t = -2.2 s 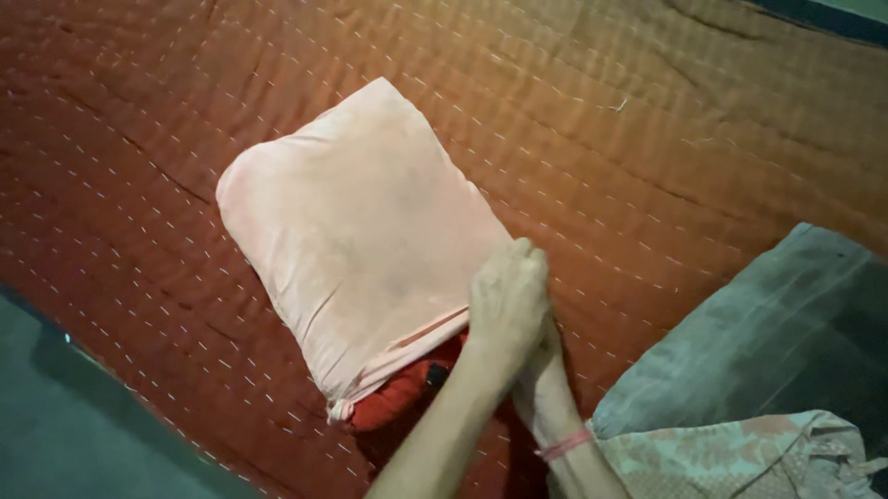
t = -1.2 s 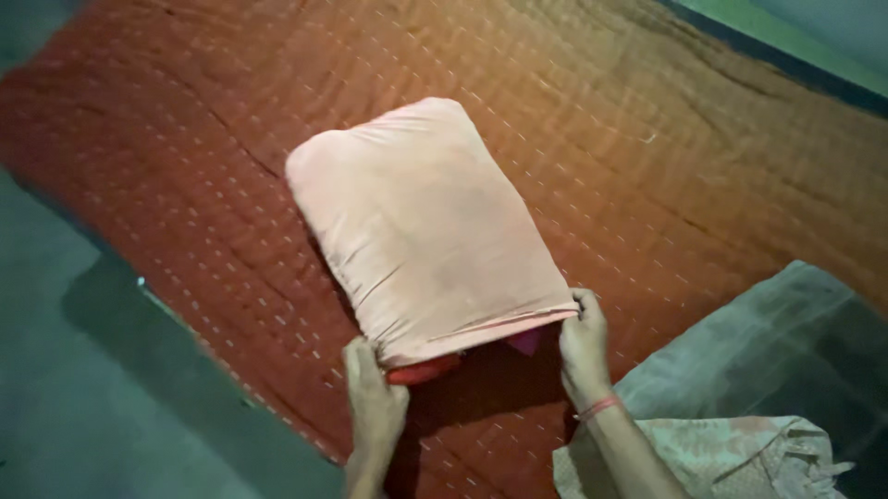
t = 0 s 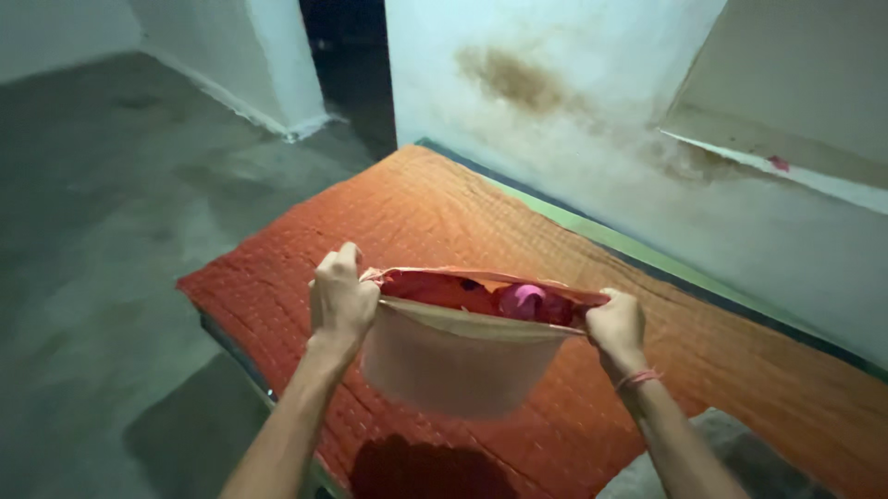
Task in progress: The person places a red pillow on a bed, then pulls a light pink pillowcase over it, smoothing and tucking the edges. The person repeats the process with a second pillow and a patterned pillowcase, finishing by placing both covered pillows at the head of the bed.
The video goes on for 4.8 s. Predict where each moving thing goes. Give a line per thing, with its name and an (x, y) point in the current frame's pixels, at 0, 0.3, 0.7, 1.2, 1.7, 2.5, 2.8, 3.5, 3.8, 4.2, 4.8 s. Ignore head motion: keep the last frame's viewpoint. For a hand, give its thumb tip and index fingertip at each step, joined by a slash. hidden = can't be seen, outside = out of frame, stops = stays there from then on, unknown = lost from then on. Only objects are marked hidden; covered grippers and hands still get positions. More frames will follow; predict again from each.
red pillow in light pink pillowcase: (465, 344) (475, 342) (450, 445) (444, 436) (450, 439) (359, 304) (300, 245) (238, 166) (258, 154) (273, 131) (323, 115)
left hand: (362, 269)/(356, 263) (352, 327)/(361, 318) outside/(375, 491) outside (421, 454)/(380, 441) (329, 293)/(315, 278) (264, 230)/(252, 218) (214, 150)/(213, 153) (242, 137)/(242, 141) (259, 110)/(270, 105) (309, 100)/(322, 101)
right hand: (586, 299)/(581, 300) (594, 345)/(594, 350) (543, 498)/outside outside (492, 447)/(522, 445) (378, 306)/(391, 311) (321, 247)/(336, 252) (241, 150)/(264, 154) (253, 136)/(275, 143) (268, 119)/(293, 126) (322, 104)/(345, 107)

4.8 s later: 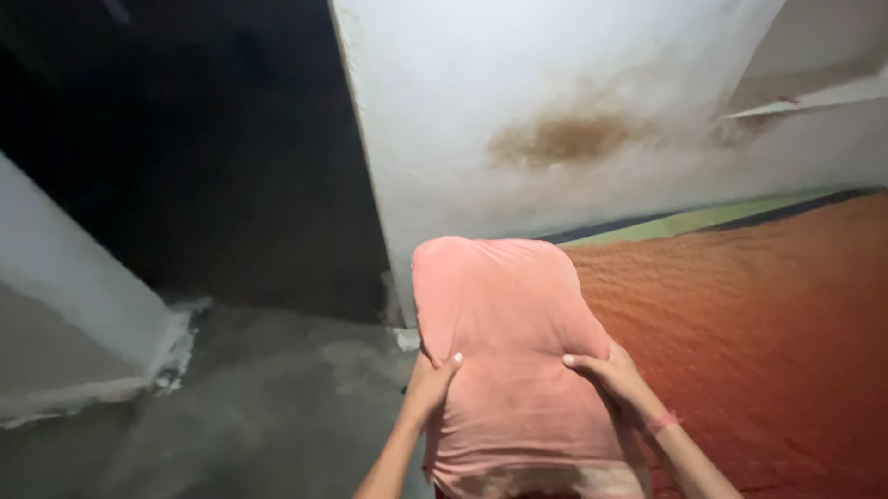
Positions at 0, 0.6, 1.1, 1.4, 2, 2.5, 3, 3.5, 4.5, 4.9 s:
red pillow in light pink pillowcase: (516, 365) (501, 330) (483, 311) (487, 316) (480, 312) (499, 264) stops
left hand: (461, 360)/(444, 339) (445, 296)/(444, 287) (440, 304)/(430, 280) (451, 321)/(452, 294) (498, 287)/(505, 264) (593, 363)/(605, 333) outside outside unknown
right hand: (570, 362)/(572, 332) (521, 287)/(534, 264) (511, 283)/(520, 261) (490, 314)/(493, 290) (538, 312)/(554, 294) (636, 414)/(681, 403) outside outside unknown

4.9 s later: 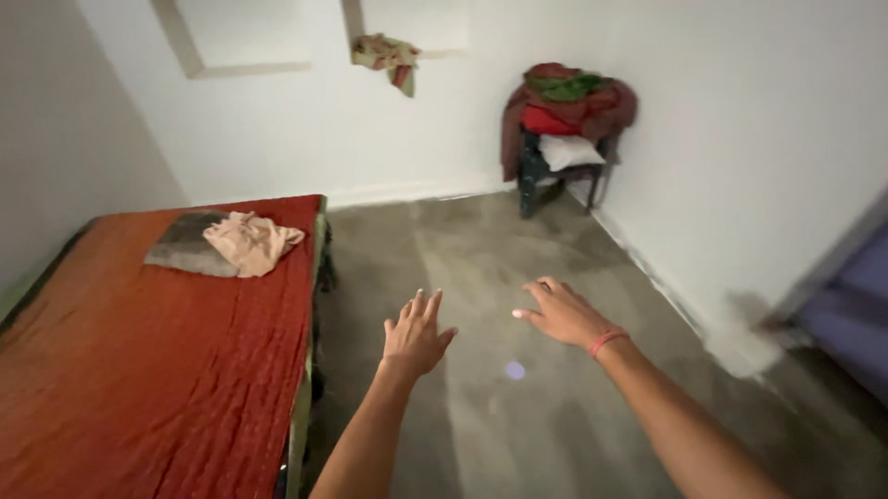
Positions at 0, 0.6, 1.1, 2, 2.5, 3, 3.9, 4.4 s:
peach patterned pillowcase: (253, 244) (253, 244) (253, 244) (253, 244) (253, 244) (278, 237) (265, 238) (189, 210)
left hand: (453, 333)/(434, 292) (409, 201)/(392, 172) (367, 148)/(348, 130) (255, 159)/(237, 153) (235, 196)/(219, 192) (249, 203)/(245, 208) (216, 203)/(219, 211) (103, 165)/(102, 168)
right hand: (516, 315)/(527, 288) (450, 182)/(453, 163) (402, 129)/(406, 124) (279, 129)/(277, 131) (256, 160)/(252, 162) (251, 176)/(232, 179) (244, 176)/(248, 181) (155, 129)/(148, 128)

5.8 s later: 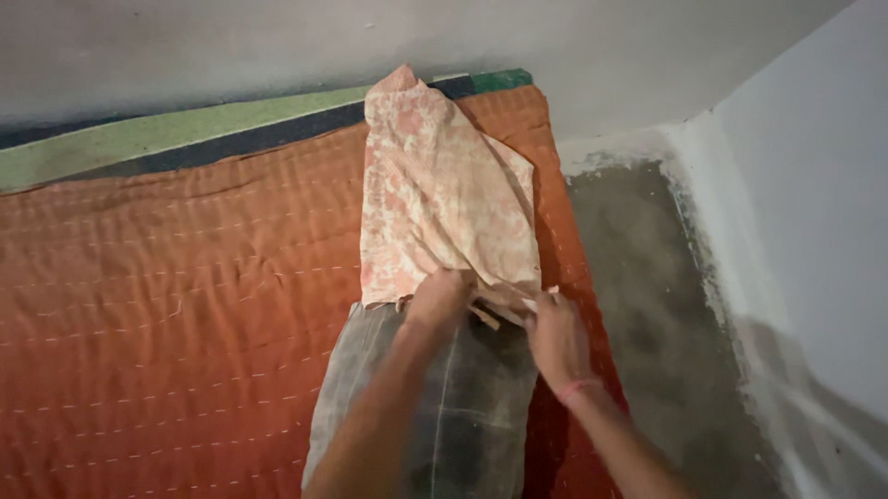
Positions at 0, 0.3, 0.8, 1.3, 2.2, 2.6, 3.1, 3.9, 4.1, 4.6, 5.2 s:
grey checked pillow: (437, 413) (437, 413) (437, 413) (437, 413) (456, 425) (451, 463) outside outside outside outside outside
peach patterned pillowcase: (444, 205) (455, 205) (454, 189) (454, 210) (451, 225) (446, 239) (398, 288) (405, 314) (403, 326) (389, 313) (391, 305)
left hand: (468, 302)/(468, 290) (460, 289)/(445, 264) (364, 212)/(368, 212) (373, 273)/(372, 275) (368, 319)/(357, 312) (373, 369)/(361, 381) outside (433, 405)/(431, 391) (418, 428)/(421, 405) (382, 454)/(386, 443) (338, 451)/(314, 438)
right hand: (531, 313)/(537, 302) (561, 283)/(564, 267) (581, 222)/(582, 229) (534, 280)/(527, 276) (525, 307)/(554, 311) (491, 360)/(514, 341) (470, 437)/(476, 389) (450, 485)/(450, 422) (434, 487)/(430, 417) (456, 395)/(483, 371) (450, 401)/(468, 370)

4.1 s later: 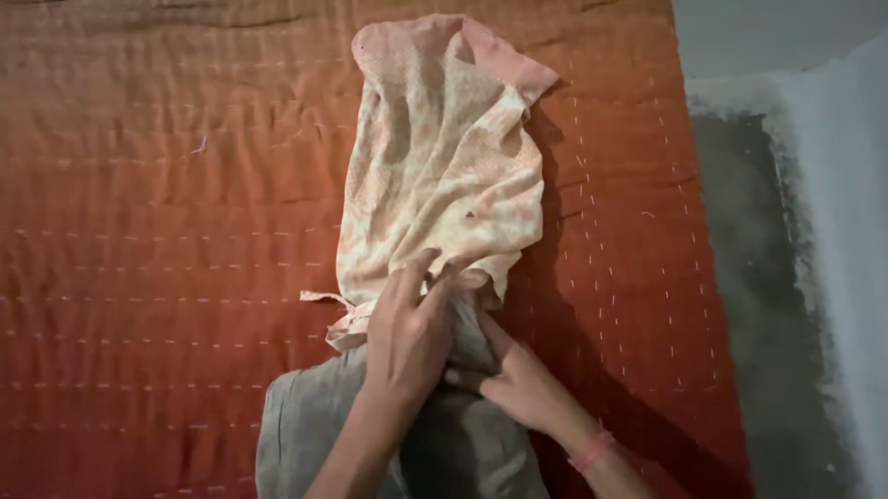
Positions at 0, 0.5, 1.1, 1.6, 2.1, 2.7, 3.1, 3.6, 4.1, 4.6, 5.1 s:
grey checked pillow: (423, 444) (410, 434) (396, 419) (401, 421) (416, 429) (424, 449) (359, 449) (393, 440) (401, 445) (396, 445) (413, 451)
peach patterned pillowcase: (444, 173) (425, 174) (429, 167) (429, 165) (422, 190) (419, 199) (420, 233) (400, 235) (393, 243) (381, 249) (381, 269)
left hand: (443, 297)/(452, 268) (393, 328)/(399, 316) (343, 319)/(317, 298) (412, 295)/(426, 276) (384, 364)/(375, 338) (499, 285)/(491, 284) (440, 390)/(447, 354) (269, 355)/(250, 353) (279, 391)/(282, 369) (229, 439)/(273, 395) (281, 417)/(284, 402)
right hand: (449, 374)/(456, 299) (490, 284)/(526, 266) (482, 290)/(508, 262) (459, 316)/(467, 283) (499, 299)/(545, 280) (484, 353)/(483, 317) (496, 341)/(496, 328) (461, 344)/(474, 325) (482, 350)/(476, 343) (494, 341)/(489, 329) (498, 363)/(481, 348)

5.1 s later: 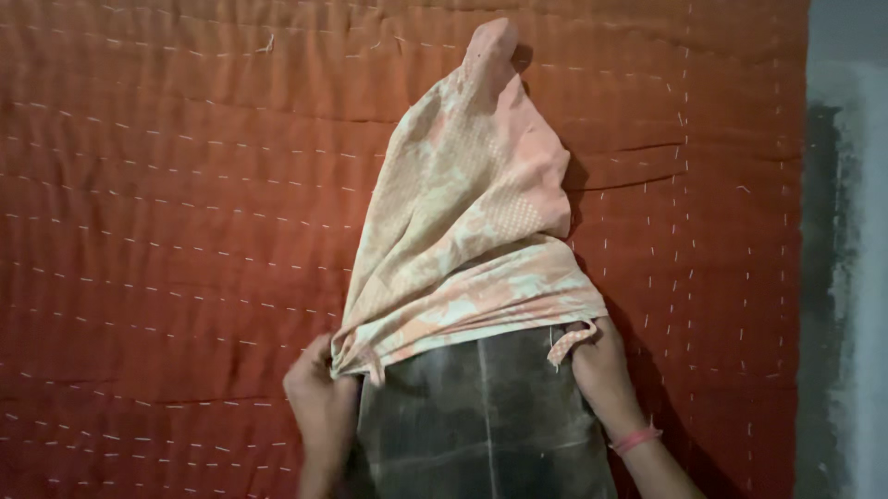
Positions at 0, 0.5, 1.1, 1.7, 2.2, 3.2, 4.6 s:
grey checked pillow: (479, 413) (493, 418) (453, 443) (471, 459) (448, 441) (472, 467) (471, 460)
peach patterned pillowcase: (469, 222) (468, 225) (478, 247) (469, 243) (447, 209) (432, 268) (435, 273)
left hand: (348, 359)/(351, 344) (385, 381)/(338, 348) (609, 428)/(620, 404) (349, 345)/(341, 324) (340, 330)/(341, 310) (443, 447)/(428, 411) (372, 380)/(333, 356)
right hand: (573, 338)/(557, 321) (577, 338)/(567, 327) (562, 390)/(558, 369) (514, 447)/(525, 425) (326, 472)/(332, 401) (498, 397)/(568, 362) (523, 347)/(540, 331)

